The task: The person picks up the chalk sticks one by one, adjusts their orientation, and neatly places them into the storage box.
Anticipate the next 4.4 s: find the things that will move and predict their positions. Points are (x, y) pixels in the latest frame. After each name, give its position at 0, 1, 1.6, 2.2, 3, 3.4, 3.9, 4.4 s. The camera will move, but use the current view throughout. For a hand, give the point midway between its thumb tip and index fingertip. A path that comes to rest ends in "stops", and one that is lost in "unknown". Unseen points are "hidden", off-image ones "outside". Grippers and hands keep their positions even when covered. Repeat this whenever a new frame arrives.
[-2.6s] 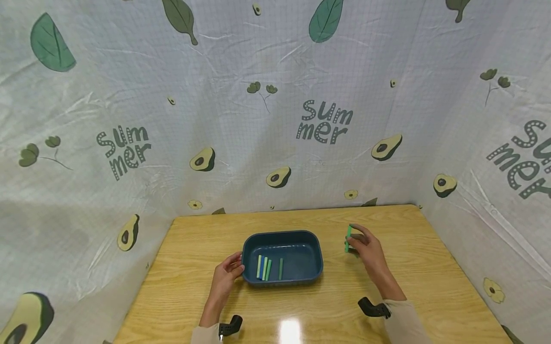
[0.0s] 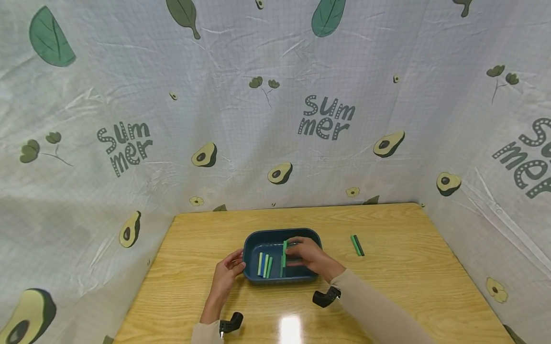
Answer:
green chalk stick: (284, 254) (282, 263) (277, 266) stops
right hand: (282, 247) (279, 256) (281, 250) (299, 237) (331, 236) (344, 234) (358, 236) (361, 236)

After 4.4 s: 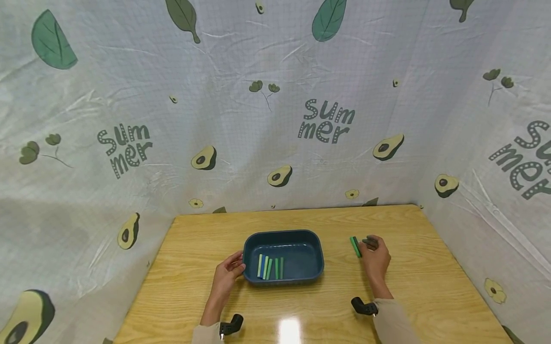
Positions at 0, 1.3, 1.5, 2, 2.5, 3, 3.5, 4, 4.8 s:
dark green chalk stick: (358, 247) (356, 245) (357, 245) (357, 244) (361, 242) (365, 241) (364, 240) (356, 241) (338, 235)
right hand: (361, 239) (356, 245) (356, 245) (356, 244) (361, 242) (364, 240) (362, 235) (356, 233) (338, 228)

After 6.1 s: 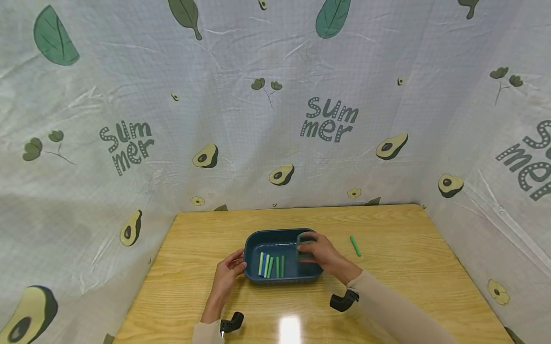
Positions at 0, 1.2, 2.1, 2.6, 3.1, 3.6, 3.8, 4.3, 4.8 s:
dark green chalk stick: (298, 248) (290, 263) stops
right hand: (296, 241) (286, 256) (295, 247) (312, 242) (327, 238) (341, 234) (345, 235) (357, 239) (359, 239)

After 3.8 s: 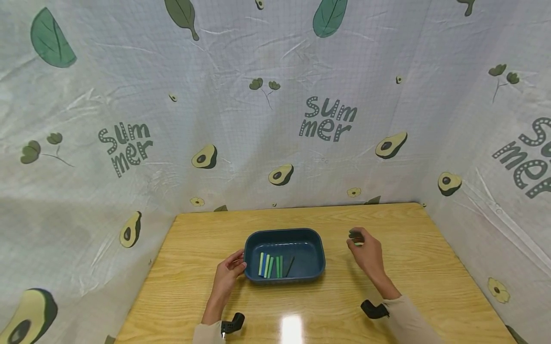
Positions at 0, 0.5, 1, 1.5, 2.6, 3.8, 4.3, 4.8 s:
light green chalk stick: (355, 245) (355, 245) (355, 245) (355, 245) (356, 245) (349, 241) (340, 241) (324, 240)
right hand: (345, 235) (357, 239) (359, 239) (356, 241) (354, 243) (347, 235) (338, 232) (322, 231)

